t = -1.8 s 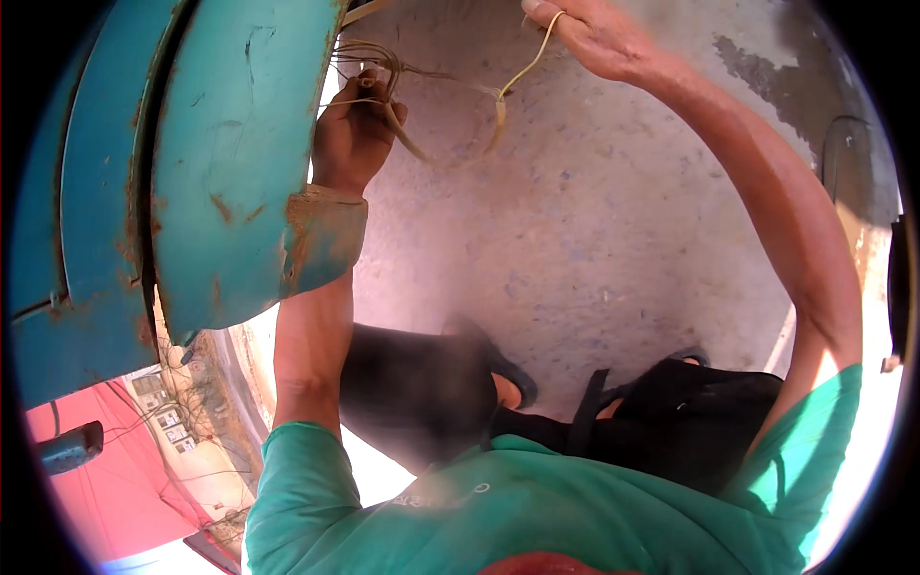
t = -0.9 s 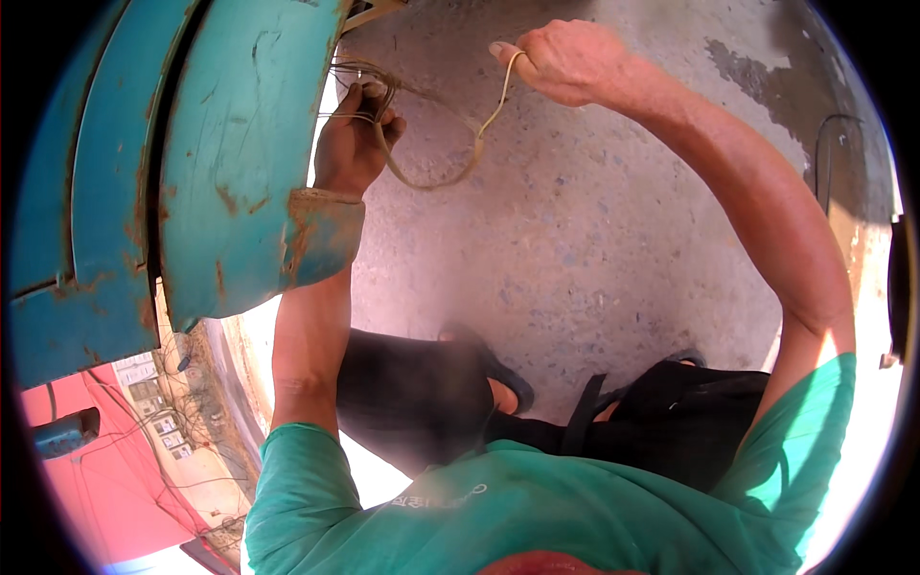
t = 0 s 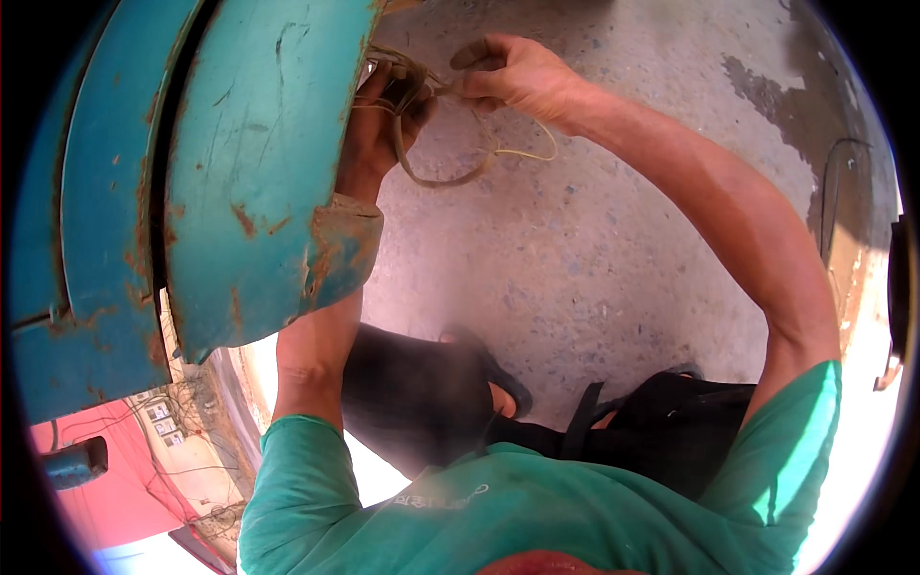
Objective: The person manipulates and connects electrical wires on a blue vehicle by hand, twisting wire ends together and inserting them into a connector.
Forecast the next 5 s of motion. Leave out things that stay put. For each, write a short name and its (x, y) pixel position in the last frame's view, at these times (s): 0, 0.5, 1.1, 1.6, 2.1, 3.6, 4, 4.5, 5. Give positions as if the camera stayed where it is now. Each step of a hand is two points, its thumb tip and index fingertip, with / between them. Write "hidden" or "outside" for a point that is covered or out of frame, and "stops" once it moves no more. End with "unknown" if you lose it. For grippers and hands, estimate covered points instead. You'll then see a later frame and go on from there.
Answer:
left hand: (379, 66)/(401, 66) (385, 61)/(409, 56) (386, 60)/(411, 58) (386, 62)/(410, 60) (382, 60)/(402, 56) (383, 47)/(412, 53) (387, 48)/(415, 56) (398, 42)/(412, 50) (396, 20)/(415, 35)
right hand: (459, 86)/(454, 68) (442, 55)/(436, 45) (436, 68)/(437, 69) (441, 75)/(441, 61) (432, 65)/(433, 47) (434, 61)/(438, 50) (452, 62)/(441, 57) (471, 52)/(449, 51) (506, 19)/(482, 23)

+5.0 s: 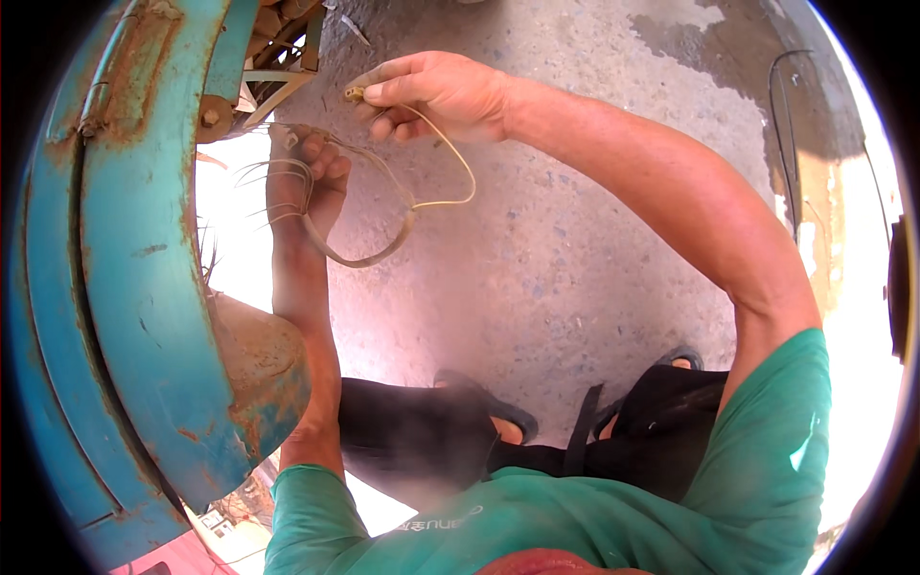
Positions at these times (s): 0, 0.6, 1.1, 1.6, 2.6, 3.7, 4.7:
right hand: (367, 93)/(353, 101) (374, 96)/(351, 109) (369, 107)/(346, 115) (359, 117)/(336, 126) (349, 121)/(331, 129) (346, 125)/(338, 124) (318, 140)/(320, 126)

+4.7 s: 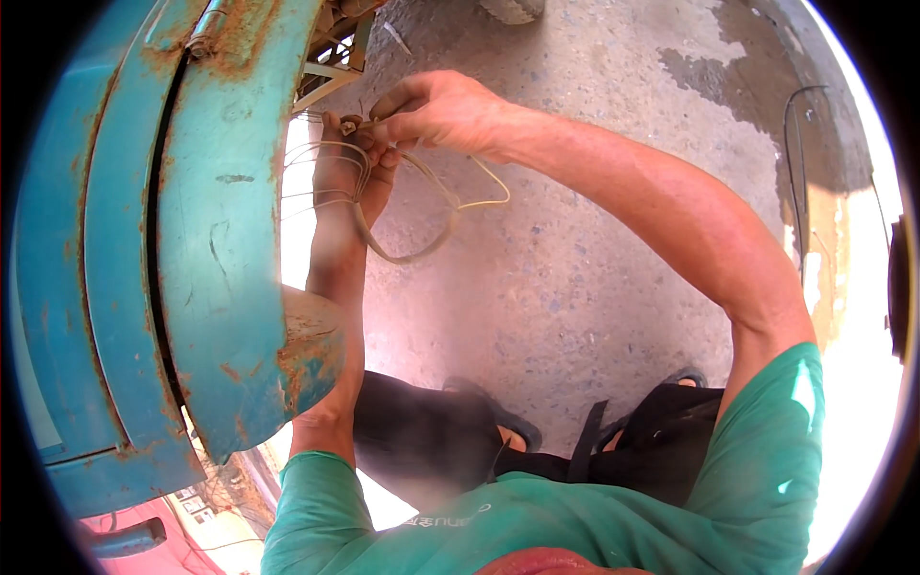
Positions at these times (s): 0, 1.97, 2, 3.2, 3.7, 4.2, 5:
looped wire harness with yellow lead and connectors: (425, 252) (421, 258) (420, 261) (433, 269) (436, 254) stops
left hand: (331, 112)/(350, 127) (350, 117)/(376, 128) (352, 120)/(378, 131) (332, 124)/(371, 126) (337, 81)/(369, 81) (349, 83)/(373, 77) (342, 78)/(372, 75)
right hand: (380, 134)/(377, 123) (470, 144)/(465, 139) (468, 147)/(461, 141) (381, 148)/(388, 140) (376, 100)/(381, 96) (378, 104)/(380, 92) (395, 97)/(383, 85)

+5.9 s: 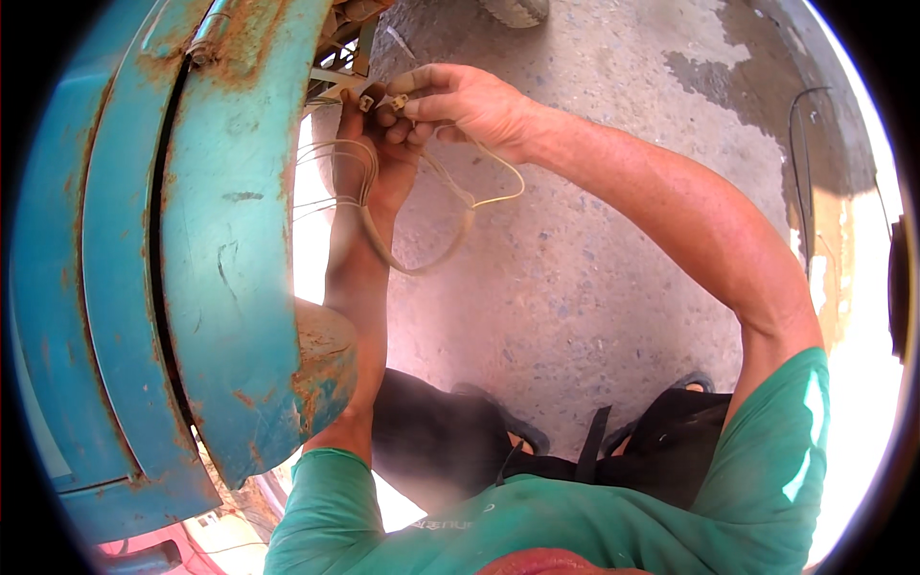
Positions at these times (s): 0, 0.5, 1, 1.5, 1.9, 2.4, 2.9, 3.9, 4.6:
looped wire harness with yellow lead and connectors: (440, 259) (442, 257) (430, 265) (415, 268) (397, 274) (394, 281) (385, 287) (394, 292) (403, 290)
short thin wire scrap: hidden hidden hidden (858, 279) (858, 279) (858, 279) (858, 279) (854, 273) (850, 247)
left hand: (347, 91)/(380, 91) (353, 99)/(380, 89) (357, 101)/(385, 98) (372, 133)/(387, 138) (369, 140)/(384, 145) (361, 146)/(377, 151) (359, 149)/(375, 154) (353, 154)/(371, 157) (364, 154)/(379, 166)
right hand: (406, 108)/(391, 97) (408, 113)/(388, 103) (404, 123)/(388, 117) (532, 151)/(537, 154) (550, 168)/(555, 173) (674, 119)/(669, 115) (839, 294)/(843, 292) (830, 296)/(832, 298) (809, 258)/(809, 256)

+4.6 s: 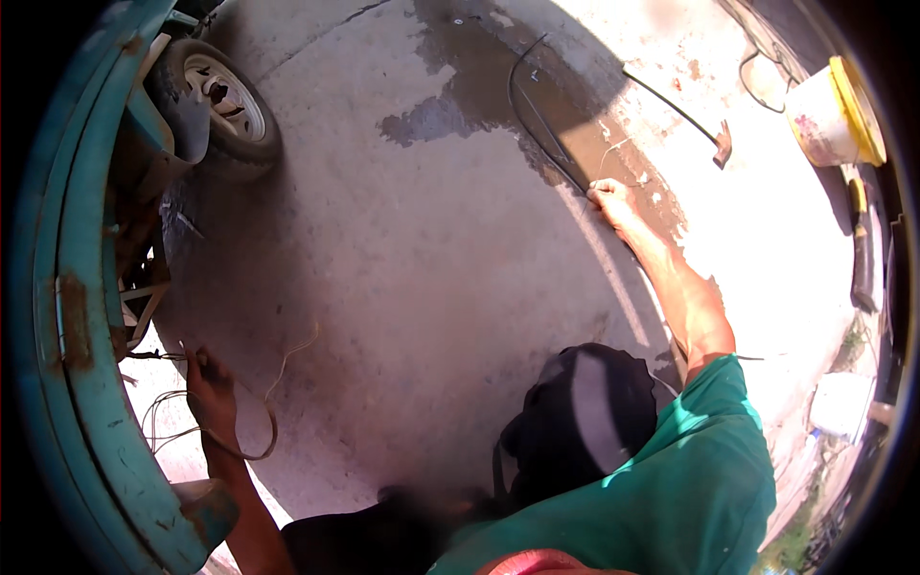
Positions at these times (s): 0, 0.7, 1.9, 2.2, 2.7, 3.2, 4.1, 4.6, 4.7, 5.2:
short thin wire scrap: (607, 154) (576, 180) (520, 224) stops
left hand: (186, 353)/(201, 358) (191, 364)/(206, 364) (196, 365)/(205, 361) (210, 373)/(210, 361) (194, 362)/(205, 367) (188, 374)/(205, 378) stops
right hand: (590, 191)/(591, 189) (542, 233)/(550, 237) (627, 338)/(630, 337) (626, 387)/(630, 387) (614, 375)/(617, 376) (602, 345)/(607, 346) (562, 320)/(564, 319) (562, 320)/(563, 319) (567, 320)/(569, 319) (570, 325)/(572, 326)

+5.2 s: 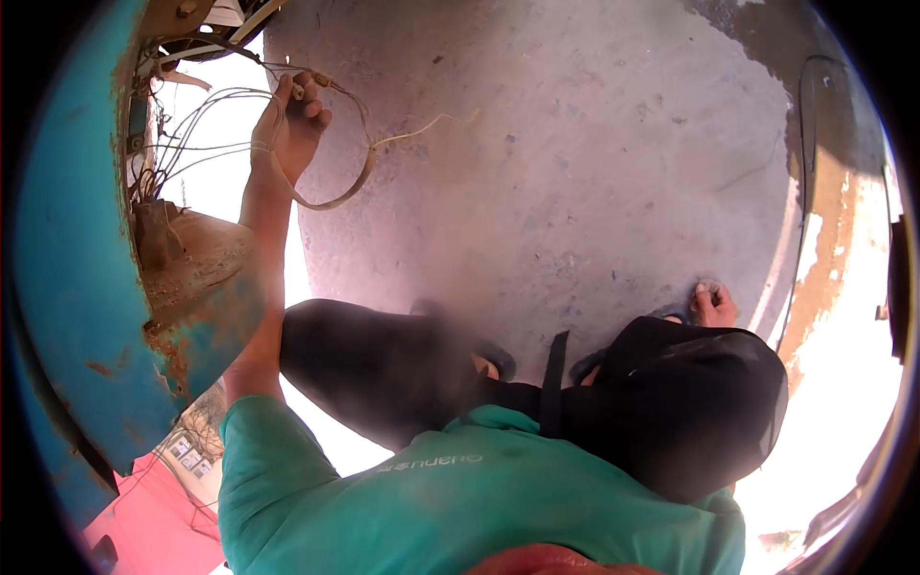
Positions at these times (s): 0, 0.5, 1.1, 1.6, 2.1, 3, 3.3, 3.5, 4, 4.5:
looped wire harness with yellow lead and connectors: (352, 190) (334, 195) (334, 178) (340, 180) (344, 181) (287, 157) (322, 176) (322, 176) hidden hidden
left hand: (293, 71)/(304, 80) (303, 92)/(317, 90) (316, 88)/(325, 106) (314, 94)/(321, 106) (308, 94)/(323, 99) (344, 144)/(353, 151) (351, 241)/(356, 247) (324, 318)/(330, 320) (289, 392)/(295, 391) (266, 404)/(272, 388)
right hand: (701, 290)/(701, 291) (691, 300)/(696, 314) (693, 296)/(698, 312) (689, 285)/(696, 300) (686, 281)/(693, 296) (676, 291)/(686, 297) (665, 296)/(671, 290) (660, 311)/(670, 302) (592, 520)/(590, 515) (492, 560)/(486, 560)

